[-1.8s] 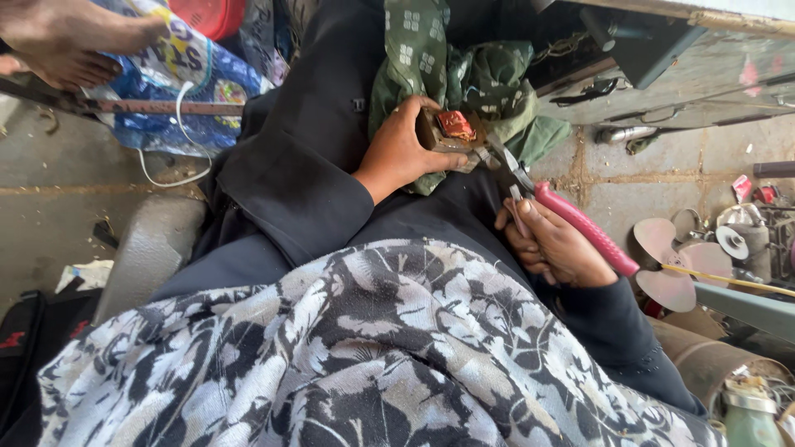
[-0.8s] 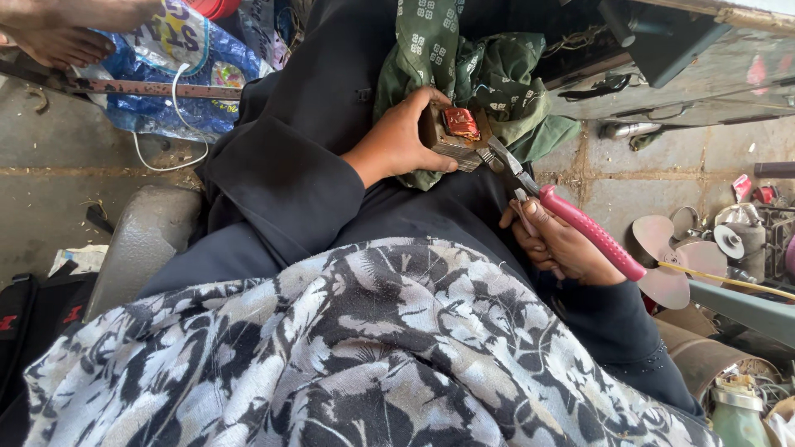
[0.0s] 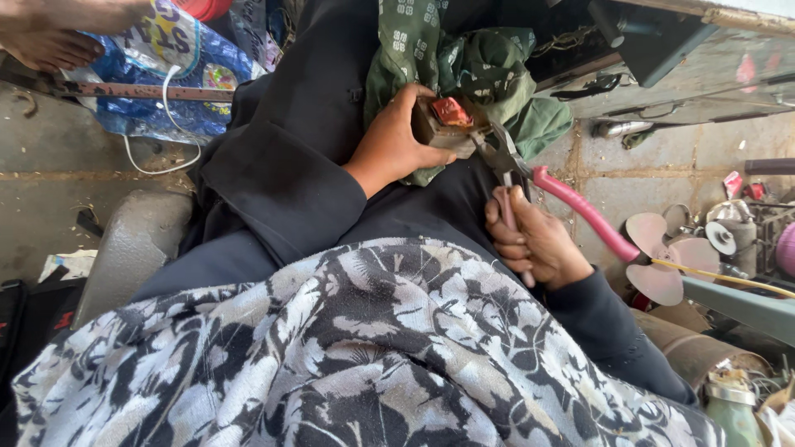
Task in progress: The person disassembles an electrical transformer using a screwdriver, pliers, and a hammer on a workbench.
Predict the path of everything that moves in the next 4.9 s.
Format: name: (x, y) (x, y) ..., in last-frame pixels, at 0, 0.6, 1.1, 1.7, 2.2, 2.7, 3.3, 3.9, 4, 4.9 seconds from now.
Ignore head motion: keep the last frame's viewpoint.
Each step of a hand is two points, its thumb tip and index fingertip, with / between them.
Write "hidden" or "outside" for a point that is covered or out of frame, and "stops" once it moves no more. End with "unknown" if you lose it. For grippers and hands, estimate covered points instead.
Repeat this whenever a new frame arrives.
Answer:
pink-handled pliers: (524, 184) (520, 187) (513, 175) (523, 186) (509, 213) (513, 212) (509, 230) (509, 239) (510, 239) (543, 256)
thin metal lamination plate: hidden hidden hidden hidden hidden hidden (479, 136) (480, 146) (481, 147) (510, 192)
left hand: (450, 160)/(429, 98) (452, 159)/(431, 94) (451, 152)/(420, 91) (453, 154)/(432, 89) (455, 154)/(440, 95) (449, 158)/(442, 94) (434, 172)/(451, 101) (444, 170)/(450, 101) (442, 171)/(450, 100) (436, 163)/(441, 92)
right hand: (514, 186)/(490, 218) (512, 192)/(509, 223) (500, 171)/(497, 208) (620, 191)/(503, 178) (524, 215)/(484, 206) (514, 235)/(485, 200) (509, 259)/(481, 220) (508, 266)/(488, 230) (509, 270)/(487, 232) (539, 280)/(510, 223)

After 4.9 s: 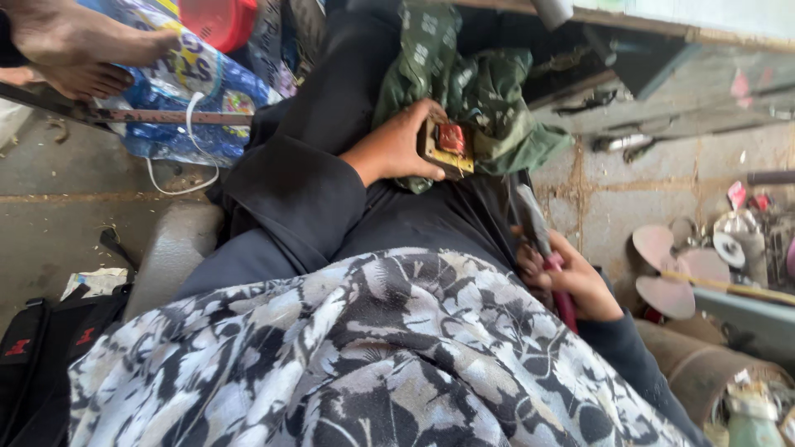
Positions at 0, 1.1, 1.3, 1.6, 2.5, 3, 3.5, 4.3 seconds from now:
transformer with red coil: (448, 145) (451, 139) (456, 132) (461, 132) (454, 137) (459, 135) (490, 109) (524, 125)
pink-handled pliers: (547, 258) (655, 47) (688, 1) (602, 213) (503, 206) (529, 186) (491, 188) (521, 172)
thin metal lamination plate: (513, 199) hidden hidden hidden hidden outside stops
left hand: (443, 176)/(446, 111) (450, 171)/(448, 110) (459, 160)/(449, 101) (460, 156)/(446, 104) (453, 172)/(447, 111) (456, 168)/(457, 107) (480, 155)/(481, 52) (510, 168)/(524, 24)
right hand: (543, 280)/(514, 229) (625, 52)/(625, 49) outside (636, 238)/(577, 174) (508, 204)/(468, 202) (512, 192)/(493, 170) (491, 193)/(497, 158) (535, 163)/(524, 146)

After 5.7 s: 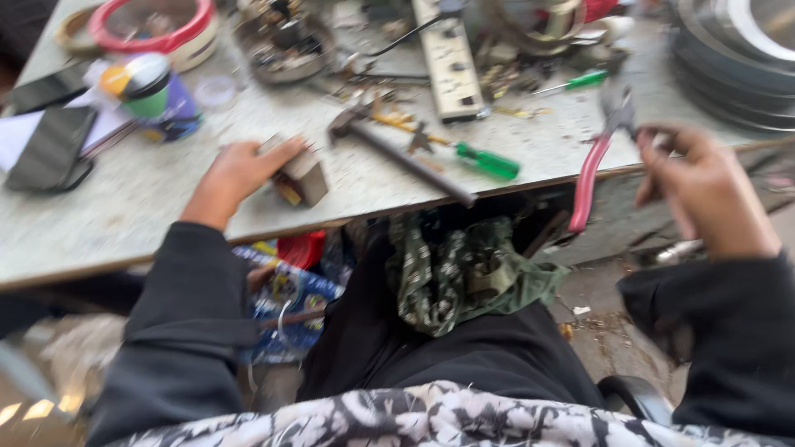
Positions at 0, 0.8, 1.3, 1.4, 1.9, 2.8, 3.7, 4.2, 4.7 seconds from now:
transformer with red coil: (296, 174) (281, 181) (283, 184) (285, 190) (294, 210) (302, 205) stops
pink-handled pliers: (615, 143) (555, 121) stops
claw hammer: (397, 154) (387, 151) (379, 162) (384, 170) (429, 202) (398, 237) (405, 229) (402, 232) (403, 214)
left hand: (301, 149)/(279, 162) (280, 208)/(270, 159) (273, 194)/(269, 167) (277, 200)/(274, 172) (280, 214)/(281, 185) (288, 211)/(291, 184) stops
right hand: (644, 151)/(641, 143) (413, 179)/(415, 150) (415, 207)/(408, 161) (432, 226)/(424, 172) (461, 267)/(446, 218) (455, 285)/(432, 238) (451, 276)/(433, 233) (457, 279)/(435, 235) (448, 263)/(434, 219)

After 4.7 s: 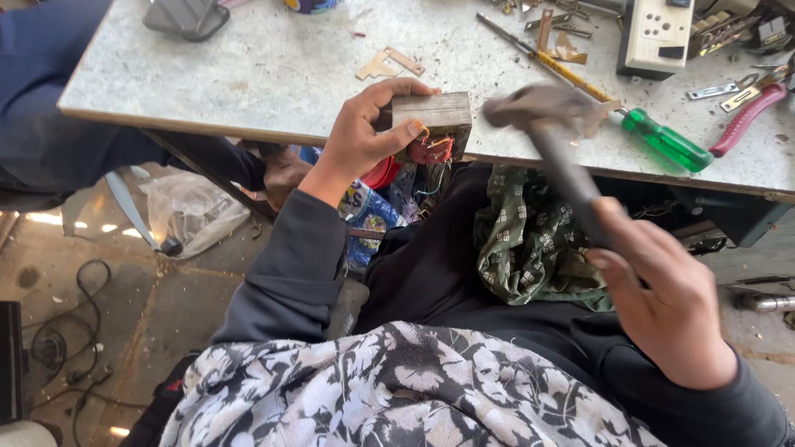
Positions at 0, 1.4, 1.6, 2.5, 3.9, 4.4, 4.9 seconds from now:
transformer with red coil: (431, 124) (436, 122) (442, 131) (430, 130) (458, 149) (441, 285) (444, 344)
claw hammer: (569, 176) (555, 176) (578, 174) (568, 192) (540, 92) stops
thin metal lamination plate: hidden hidden hidden hidden (479, 160) (474, 263) (491, 339)
left hand: (418, 125)/(424, 93) (424, 107)/(442, 82) (426, 118)/(450, 97) (433, 134)/(442, 114) (395, 119)/(446, 116) (405, 237)/(456, 244) (410, 263)/(483, 314)
right hand: (590, 249)/(601, 195) (576, 251)/(588, 198) (577, 252)/(588, 203) (574, 271)/(577, 218) (504, 171)/(504, 163) (500, 274)/(497, 269) (506, 340)/(511, 341)

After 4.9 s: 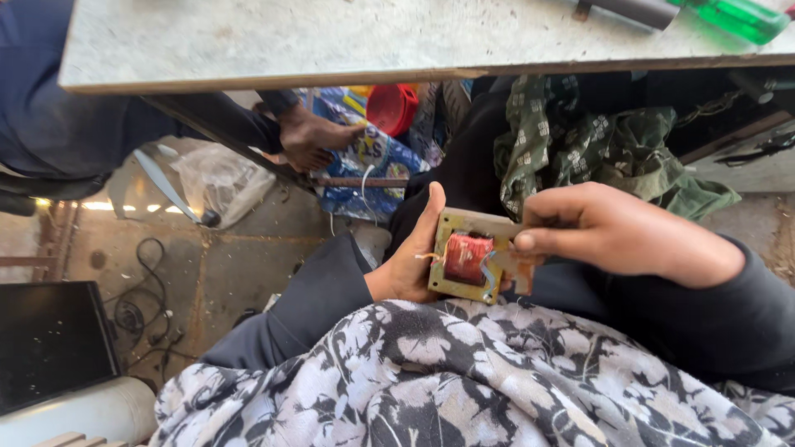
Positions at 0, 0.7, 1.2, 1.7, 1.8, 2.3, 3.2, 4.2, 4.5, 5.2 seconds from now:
transformer with red coil: (468, 257) (477, 261) (482, 268) (505, 279) (503, 276) (502, 271) (516, 254) (508, 227) (513, 210) (515, 267)
thin metal lamination plate: (519, 255) (494, 0) stops
left hand: (426, 182)/(506, 225) (447, 187)/(509, 235) (459, 199)/(506, 251) (482, 210)/(528, 254) (476, 207)/(526, 247) (476, 215)/(522, 254) (474, 209)/(529, 228) (461, 186)/(518, 193) (461, 196)/(511, 178) (473, 207)/(546, 207)
right hand: (527, 242)/(534, 244) (553, 20)/outside (490, 240)/(498, 230) (520, 254)/(525, 253) (525, 254)/(525, 247) (541, 270)/(555, 265) (519, 321)/(541, 250) (526, 274)/(546, 250) (519, 276)/(549, 189) (535, 308)/(550, 224)

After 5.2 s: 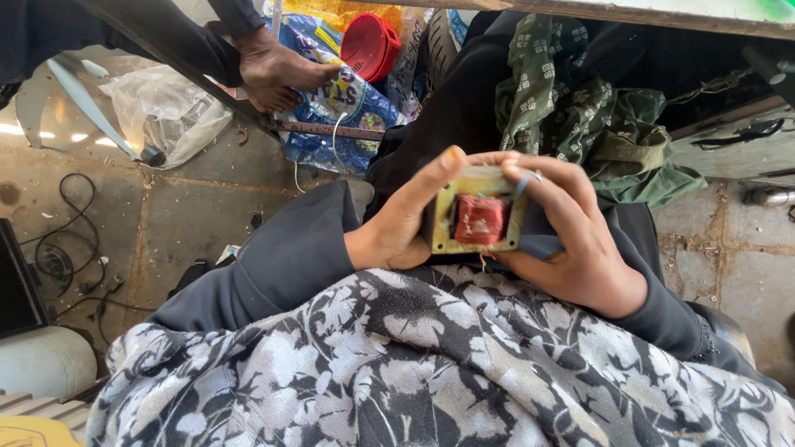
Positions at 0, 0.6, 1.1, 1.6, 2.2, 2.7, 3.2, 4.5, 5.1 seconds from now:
transformer with red coil: (477, 214) (471, 218) (462, 189) (472, 228) (488, 86) (461, 82) outside outside outside
claw hammer: outside outside outside outside outside outside outside (624, 39) (662, 2)
left hand: (444, 148)/(513, 158) (458, 170)/(505, 164) (424, 135)/(477, 148) (452, 163)/(502, 182) (447, 91)/(488, 21) (417, 7)/(479, 25) outside outside outside
right hand: (491, 254)/(517, 172) (517, 217)/(525, 186) (483, 249)/(509, 165) (484, 258)/(487, 184) (495, 128)/(510, 52) (510, 133)/(503, 8) outside (630, 96)/(650, 14) (677, 71)/outside

